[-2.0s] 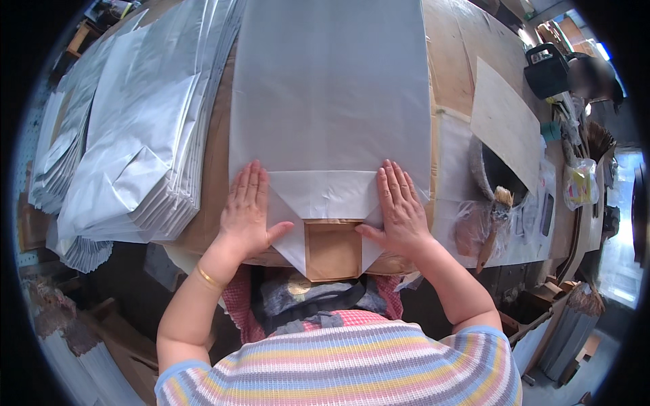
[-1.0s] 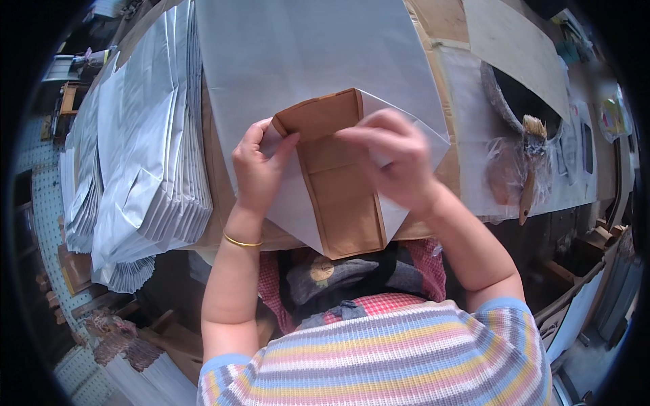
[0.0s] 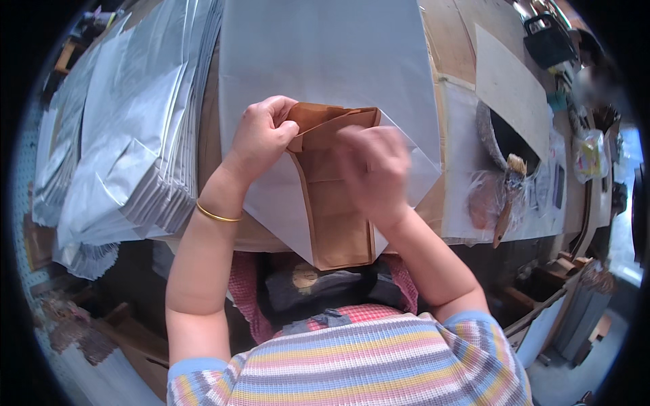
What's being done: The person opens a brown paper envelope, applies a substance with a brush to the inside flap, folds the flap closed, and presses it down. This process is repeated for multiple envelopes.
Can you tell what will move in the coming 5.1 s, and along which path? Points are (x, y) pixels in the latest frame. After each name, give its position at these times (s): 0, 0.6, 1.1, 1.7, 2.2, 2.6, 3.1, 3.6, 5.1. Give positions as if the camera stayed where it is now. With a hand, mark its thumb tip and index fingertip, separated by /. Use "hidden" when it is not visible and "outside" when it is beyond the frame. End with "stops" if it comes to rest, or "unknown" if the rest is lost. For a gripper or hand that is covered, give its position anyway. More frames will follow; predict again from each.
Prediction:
white paper bag with brown lining: (329, 101) (327, 115) (332, 114) (332, 111) (327, 107) (333, 108) (329, 112) (331, 91) (331, 62)
left hand: (291, 119)/(300, 110) (293, 125)/(302, 118) (329, 129)/(337, 121) (346, 135)/(343, 132) (352, 134)/(349, 134) (338, 114)/(334, 116) (337, 199)/(334, 194) (267, 174)/(270, 153) (274, 208)/(267, 184)
right hand: (345, 146)/(351, 131) (374, 133)/(379, 116) (394, 115)/(395, 110) (362, 149)/(364, 138) (360, 150)/(363, 148) (365, 176)/(364, 172) (378, 211)/(375, 183) (412, 176)/(405, 145) (481, 211)/(482, 190)

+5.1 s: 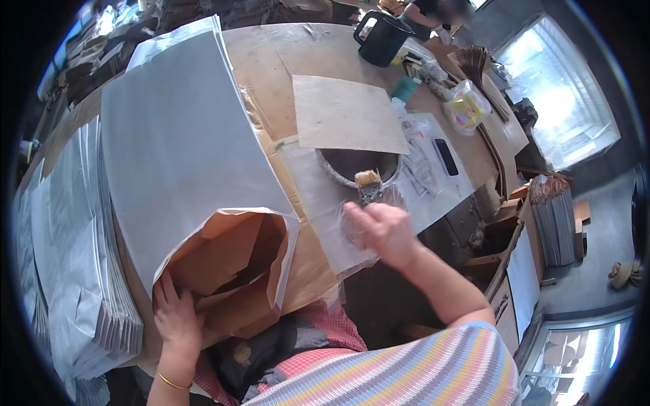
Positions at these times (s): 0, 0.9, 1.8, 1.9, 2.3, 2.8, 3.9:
white paper bag with brown lining: (193, 178) (195, 174) (193, 212) stops
wooden-handled glue brush: (372, 199) (393, 167) (260, 234) (245, 260) (250, 260) (251, 187) (231, 208)
left hand: (199, 311)/(185, 294) (205, 311)/(194, 284) (200, 278)/(197, 279) (193, 270)/(194, 272) (193, 255)/(193, 256) (202, 264)/(203, 263) (205, 271)/(175, 256)
right hand: (351, 237)/(340, 221) (395, 169)/(389, 166) (260, 232)/(256, 228) (240, 257)/(240, 255) (239, 257)/(243, 255) (282, 186)/(259, 181) (259, 199)/(234, 201)

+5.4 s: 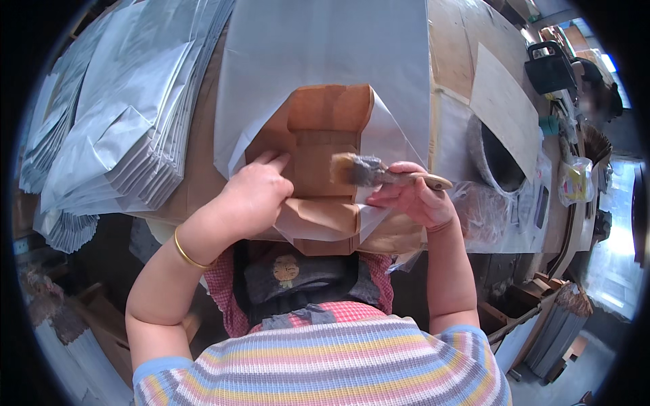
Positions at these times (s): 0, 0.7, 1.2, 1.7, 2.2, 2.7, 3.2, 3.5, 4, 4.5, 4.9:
wooden-handled glue brush: (386, 175) (374, 230) (352, 171) (383, 171) (376, 108) (363, 121) (401, 223) (367, 253) (318, 240) (365, 256) (404, 123)
left hand: (277, 201)/(280, 195) (293, 152)/(289, 151) (292, 146)/(279, 141) (294, 143)/(288, 141) (337, 176)/(334, 168) (292, 174)/(277, 134) (285, 170)/(286, 129) (286, 168)/(286, 129) (285, 153)/(290, 132) (281, 153)/(288, 133) (280, 158)/(288, 136)
right hand: (425, 177)/(392, 163) (373, 237)/(368, 218) (334, 167)/(337, 167) (377, 171)/(381, 169) (403, 119)/(383, 103) (397, 120)/(372, 109) (400, 229)/(394, 213) (367, 263)/(361, 251) (325, 252)/(310, 241) (363, 262)/(359, 250) (395, 120)/(393, 121)

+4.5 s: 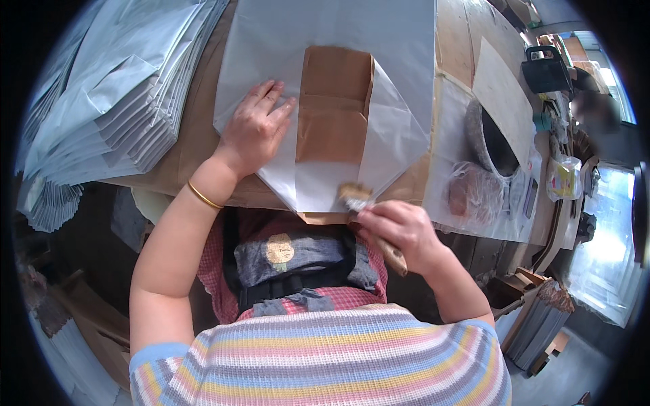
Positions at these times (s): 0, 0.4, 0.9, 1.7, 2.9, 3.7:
wooden-handled glue brush: (371, 224) (411, 95) (318, 88) (436, 147) (494, 185) (494, 185)
left hand: (282, 119)/(290, 99) (280, 125)/(290, 103) (284, 127)/(279, 103) (268, 126)/(263, 114) (262, 161)/(281, 140) (262, 166)/(259, 163)
right hand: (367, 232)/(364, 219) (402, 93)/(398, 94) (323, 103)/(311, 87) (430, 158)/(431, 128) (390, 179)/(361, 148) (379, 167)/(385, 164)

